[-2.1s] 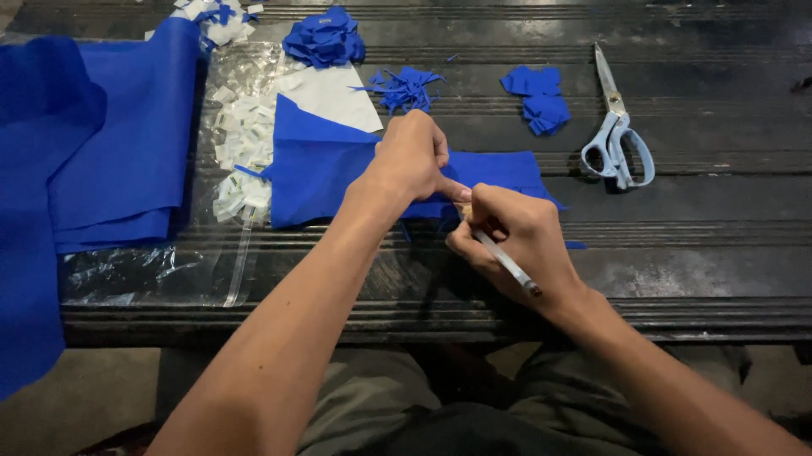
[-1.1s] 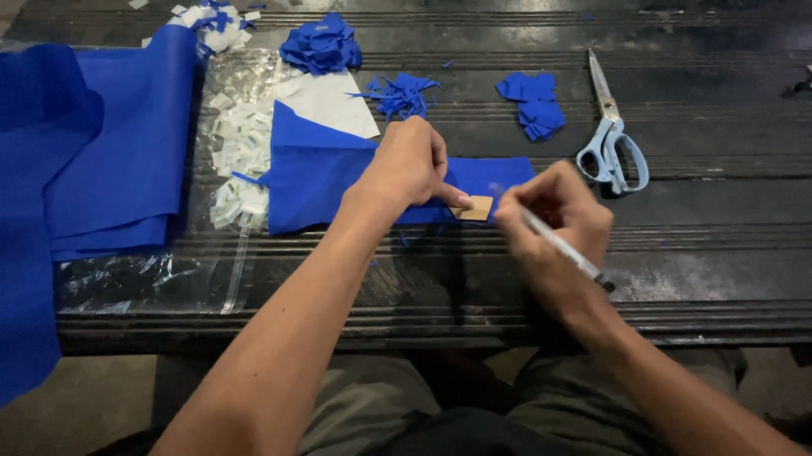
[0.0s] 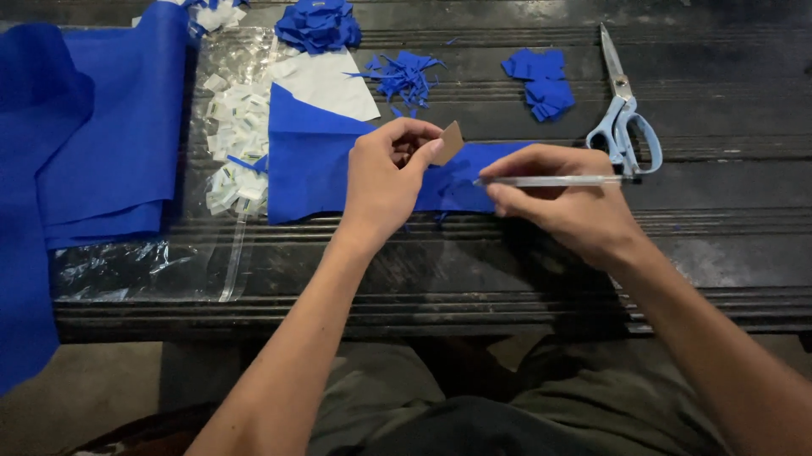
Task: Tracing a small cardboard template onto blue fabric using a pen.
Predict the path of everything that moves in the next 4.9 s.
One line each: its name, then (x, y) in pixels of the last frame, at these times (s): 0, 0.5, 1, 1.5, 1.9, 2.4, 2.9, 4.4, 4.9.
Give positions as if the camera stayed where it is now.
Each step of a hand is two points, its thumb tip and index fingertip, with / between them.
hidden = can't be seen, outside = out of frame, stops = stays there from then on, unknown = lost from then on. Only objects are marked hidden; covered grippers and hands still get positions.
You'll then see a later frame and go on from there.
clear ballpoint pen: (553, 181) (535, 185) (543, 180) (539, 177) (542, 176) (543, 173) (542, 176) (577, 193) (579, 194)
right hand: (487, 192)/(486, 170) (477, 203)/(475, 192) (476, 203)/(478, 192) (476, 200)/(477, 188) (469, 199)/(477, 192) (472, 197)/(480, 193) (473, 198)/(479, 192) (502, 202)/(512, 192) (502, 202)/(512, 194)

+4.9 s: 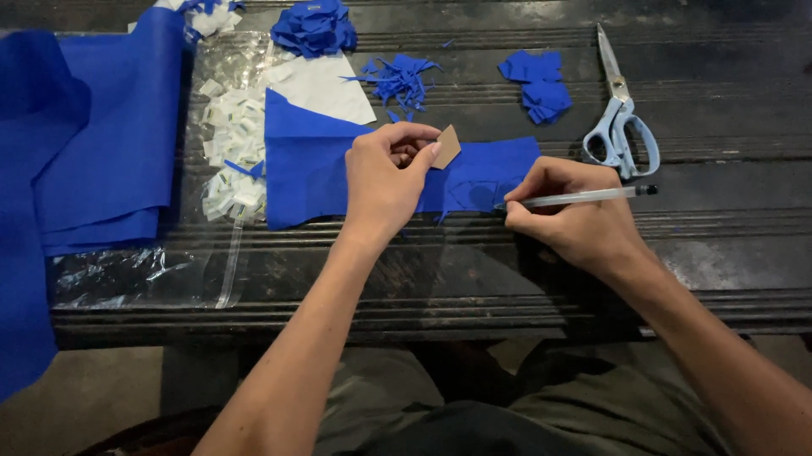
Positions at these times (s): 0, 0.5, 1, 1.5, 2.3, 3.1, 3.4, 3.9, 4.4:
clear ballpoint pen: (577, 198) (575, 201) (587, 192) (587, 192) (546, 166) (545, 167) (551, 165) stops
right hand: (500, 206)/(510, 198) (501, 209)/(510, 201) (510, 198)/(520, 194) (505, 196)/(519, 193) (478, 180)/(489, 171) stops

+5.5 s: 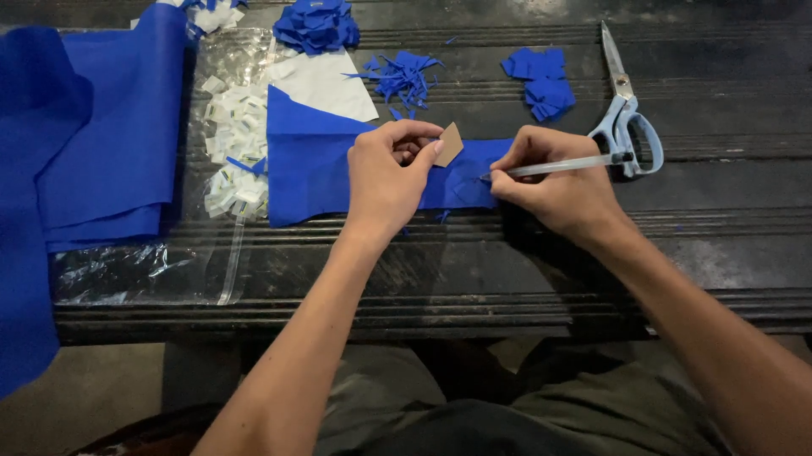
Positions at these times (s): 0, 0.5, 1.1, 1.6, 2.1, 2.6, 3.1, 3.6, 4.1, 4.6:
clear ballpoint pen: (557, 166) (573, 159) (552, 165) (581, 170) (506, 179) (499, 197) (538, 204) (548, 162) (548, 167) (557, 141)
small brown cardboard template: (449, 144) (449, 145) (449, 142) (450, 154) (444, 157) (449, 159) (448, 163) (463, 180) stops
blue fabric strip: (397, 172) (397, 172) (401, 172) (440, 176) stops
left hand: (438, 142)/(442, 128) (437, 142)/(442, 127) (438, 141)/(444, 125) (442, 150)/(451, 132) (434, 151)/(441, 137) (439, 155)/(446, 138) (438, 155)/(448, 141) (455, 170)/(466, 160) (450, 165)/(462, 155) (454, 163)/(463, 166)
right hand: (484, 175)/(496, 167) (499, 160)/(507, 160) (497, 176)/(498, 141) (542, 174)/(530, 148) (460, 194)/(454, 179) (466, 199)/(447, 197) (481, 189)/(478, 173) (492, 171)/(498, 147) (497, 180)/(496, 170) (533, 113)/(530, 128)

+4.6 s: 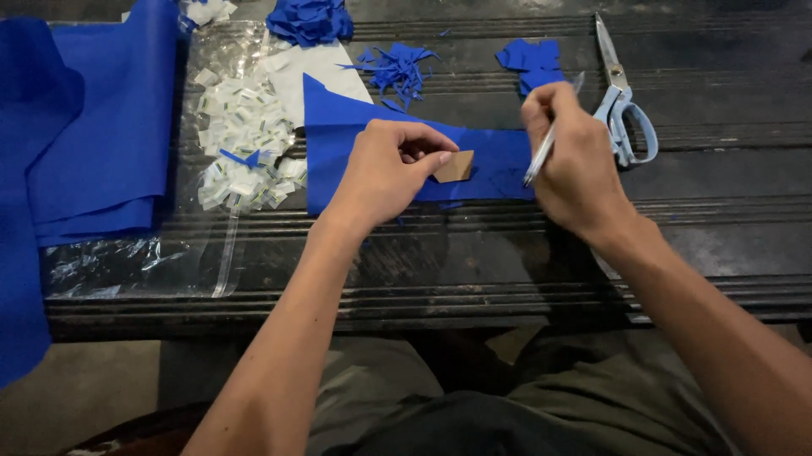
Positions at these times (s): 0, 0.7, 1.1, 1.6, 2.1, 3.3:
clear ballpoint pen: (553, 130) (545, 162) (551, 159) (535, 171) (534, 171) (548, 161)
small brown cardboard template: (454, 166) (468, 174) (463, 175) stops
left hand: (450, 154)/(459, 157) (470, 159)/(477, 162) (463, 155)/(470, 153) (462, 173)/(470, 170) (461, 174)/(468, 168) (461, 175)/(465, 166)
right hand: (529, 102)/(525, 118) (503, 171)/(495, 150) (505, 159)/(497, 144) (488, 182)/(483, 165) (486, 183)/(483, 166) (501, 163)/(497, 152)

